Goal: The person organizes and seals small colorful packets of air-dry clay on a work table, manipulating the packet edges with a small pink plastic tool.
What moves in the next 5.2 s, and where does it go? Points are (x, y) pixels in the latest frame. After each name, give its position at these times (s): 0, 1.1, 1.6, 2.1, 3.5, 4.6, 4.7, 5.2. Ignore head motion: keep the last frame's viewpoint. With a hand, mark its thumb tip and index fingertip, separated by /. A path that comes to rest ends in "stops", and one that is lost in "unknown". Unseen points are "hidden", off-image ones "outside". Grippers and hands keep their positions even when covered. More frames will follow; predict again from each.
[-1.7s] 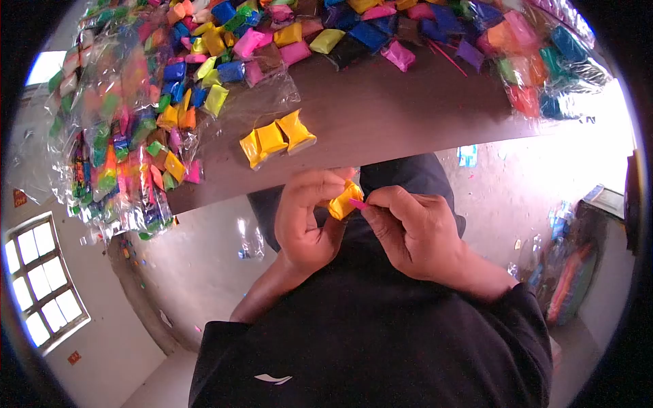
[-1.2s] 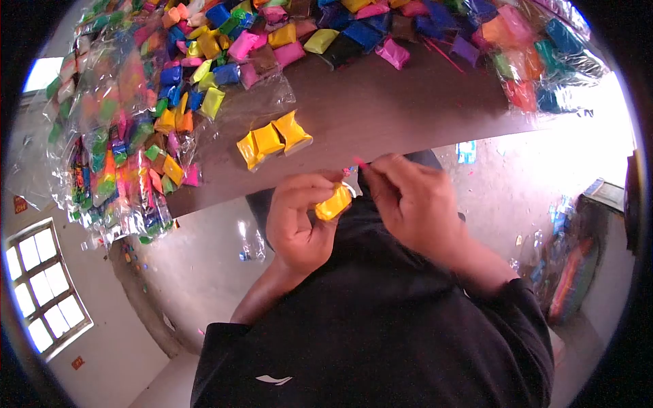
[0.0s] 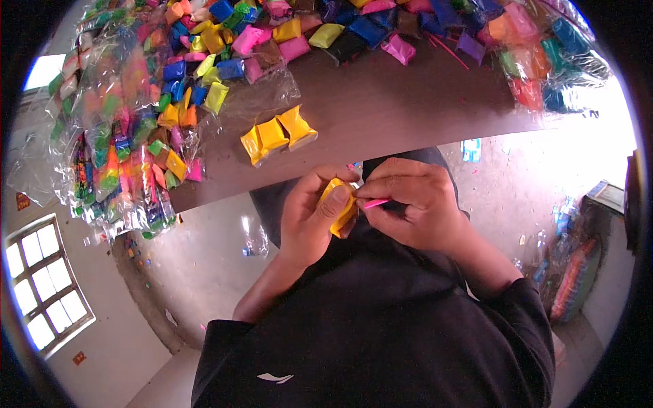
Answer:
yellow clay packet: (340, 207) (346, 209) (346, 194) (350, 202) (339, 193) (340, 187) (342, 189) (335, 183)
pink plastic clay tool: (377, 203) (405, 174) (414, 177) (410, 173) (414, 175) (426, 166) (404, 166) (409, 165)
left hand: (336, 188)/(349, 178) (338, 172)/(347, 177) (348, 196)/(342, 175) (339, 197)/(349, 186) (353, 193)/(344, 167) (347, 190)/(343, 166) (349, 190)/(346, 167) (353, 189)/(337, 171)
right hand: (371, 203)/(366, 194) (361, 193)/(370, 179) (369, 187)/(380, 198) (373, 191)/(376, 191) (369, 192)/(375, 186) (392, 168)/(401, 173) (369, 171)/(382, 178) (372, 164)/(379, 170)

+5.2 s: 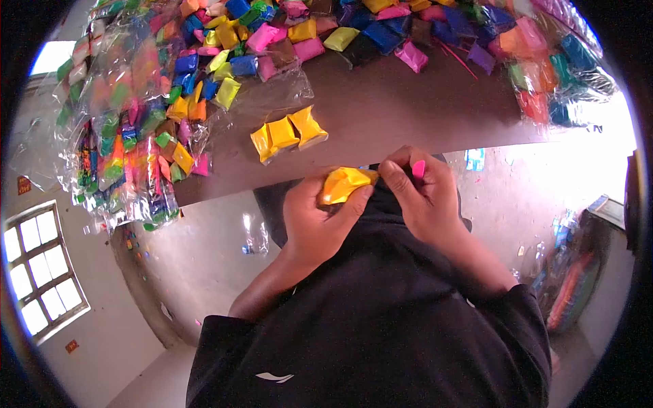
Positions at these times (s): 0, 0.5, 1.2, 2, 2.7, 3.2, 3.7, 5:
yellow clay packet: (346, 184) (352, 186) (351, 182) (352, 186) (401, 152) (448, 129) (445, 123) (451, 130)
pink plastic clay tool: (418, 170) (411, 176) (410, 165) (412, 167) (416, 154) (457, 128) (458, 126) hidden
left hand: (363, 191)/(348, 172) (355, 191)/(353, 164) (364, 194)/(354, 166) (349, 182)/(348, 162) (405, 156)/(407, 140) (456, 132)/(451, 125) (454, 125)/(451, 122) (448, 115)/(453, 124)
right hand: (382, 167)/(388, 174) (367, 182)/(376, 167) (377, 165)/(374, 174) (381, 171)/(380, 172) (426, 168)/(425, 157) (465, 140)/(466, 133) (460, 137)/(462, 130) (477, 124)/(472, 112)

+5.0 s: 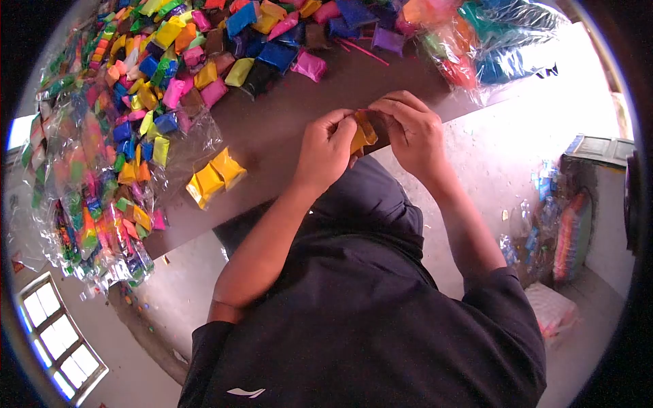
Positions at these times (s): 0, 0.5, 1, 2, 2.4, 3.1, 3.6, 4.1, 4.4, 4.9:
yellow clay packet: (361, 132) (364, 135) (365, 130) (350, 139) (338, 141) (276, 195) (267, 202) (274, 205) (278, 203) (282, 196)
pink plastic clay tool: hidden hidden hidden (392, 128) (384, 128) (323, 184) (306, 197) (310, 195) (313, 196) (313, 190)
left hand: (351, 118)/(364, 124) (358, 121)/(366, 127) (360, 115)/(368, 120) (348, 126)/(355, 132) (328, 126)/(333, 122) (285, 195)/(280, 184) (283, 204)/(271, 187) (290, 204)/(280, 189) (297, 202)/(286, 187) (305, 198)/(295, 183)
right hand: (388, 117)/(376, 106) (396, 127)/(379, 113) (411, 141)/(401, 133) (365, 127)/(364, 137) (366, 123)/(370, 133) (335, 180)/(330, 178) (322, 194)/(313, 189) (326, 193)/(320, 187) (327, 196)/(328, 191) (322, 192)/(329, 194)

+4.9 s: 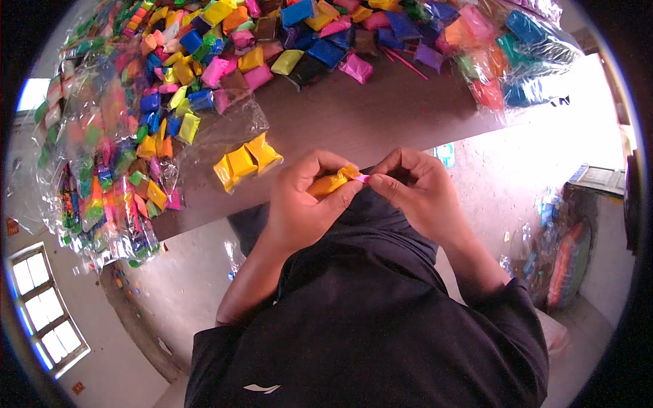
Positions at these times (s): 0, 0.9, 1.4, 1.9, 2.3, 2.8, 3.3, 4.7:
yellow clay packet: (334, 181) (344, 148) (349, 147) (348, 151) stops
pink plastic clay tool: (363, 178) (360, 146) (361, 136) (359, 130) (358, 131) (373, 112) (359, 131) (363, 135)
left hand: (355, 185)/(348, 169) (357, 155)/(357, 147) (346, 131)/(353, 135) (346, 127)/(352, 133) (347, 125)/(354, 133) (342, 129)/(345, 133) (337, 131)/(340, 132) (340, 130)/(350, 132)
right hand: (373, 181)/(377, 184) (369, 152)/(374, 152) (374, 146)/(370, 139) (368, 141)/(364, 132) (366, 142)/(364, 137) (378, 123)/(380, 120) (373, 136)/(372, 130) (378, 139)/(375, 132)

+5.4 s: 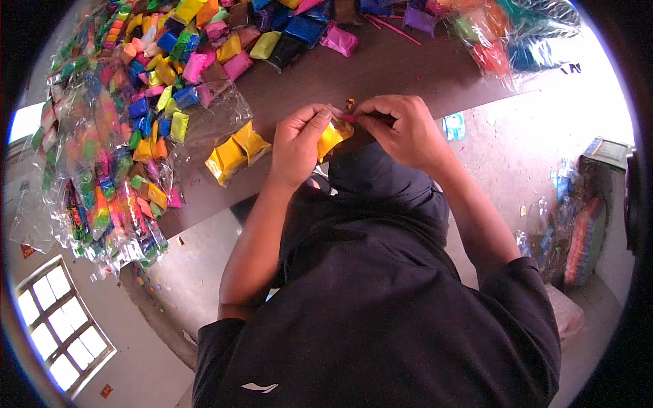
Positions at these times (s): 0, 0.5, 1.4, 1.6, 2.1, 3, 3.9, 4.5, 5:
yellow clay packet: (334, 136) (333, 133) (262, 187) (251, 196) (252, 204) (267, 209) (275, 205) (275, 208) (274, 210)
pink plastic clay tool: (351, 118) (354, 105) (324, 170) (336, 185) (336, 178) (335, 177) (352, 175) (358, 185) (358, 186)
left hand: (326, 110)/(338, 117) (330, 113)/(334, 118) (257, 180)/(257, 166) (246, 193)/(244, 173) (249, 202)/(249, 179) (274, 195)/(276, 184) (282, 188)/(285, 179) (284, 192)/(285, 181) (281, 195)/(285, 182)
right hand: (365, 121)/(361, 112) (366, 108)/(365, 105) (321, 178)/(310, 145) (321, 192)/(309, 163) (324, 181)/(314, 176) (315, 187)/(310, 184) (329, 178)/(321, 167) (330, 191)/(325, 184) (335, 192)/(325, 184)

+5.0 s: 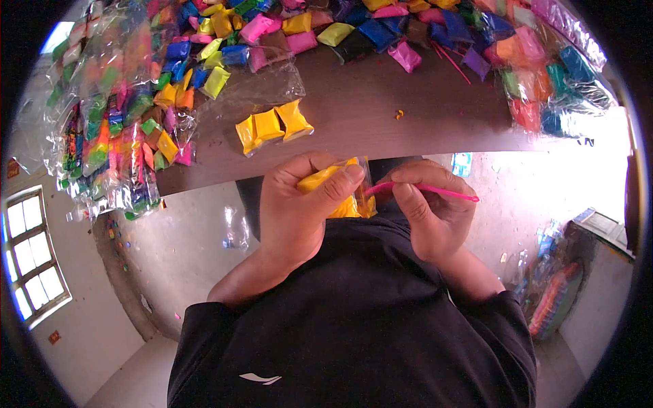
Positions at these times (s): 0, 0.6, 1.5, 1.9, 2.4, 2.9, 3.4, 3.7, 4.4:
yellow clay packet: (338, 189) (339, 190) (338, 192) (341, 194) (343, 189) (340, 173) (343, 174) (342, 177) (351, 181)
pink plastic clay tool: (421, 188) (423, 189) (426, 190) (422, 182) (409, 185) (418, 159) (419, 170) (419, 170) (406, 161)
left hand: (354, 176)/(355, 165) (353, 177)/(354, 169) (355, 177)/(355, 172) (362, 177)/(360, 178) (366, 174)/(366, 175) (360, 158)/(351, 161) (366, 157)/(358, 162) (360, 158)/(359, 160) (365, 166)/(373, 154)
right hand: (397, 188)/(392, 178) (400, 187)/(396, 180) (398, 192)/(397, 180) (396, 201)/(391, 193) (386, 200)/(379, 210) (393, 179)/(395, 177) (406, 172)/(392, 176) (394, 177)/(383, 184) (400, 153)/(383, 149)

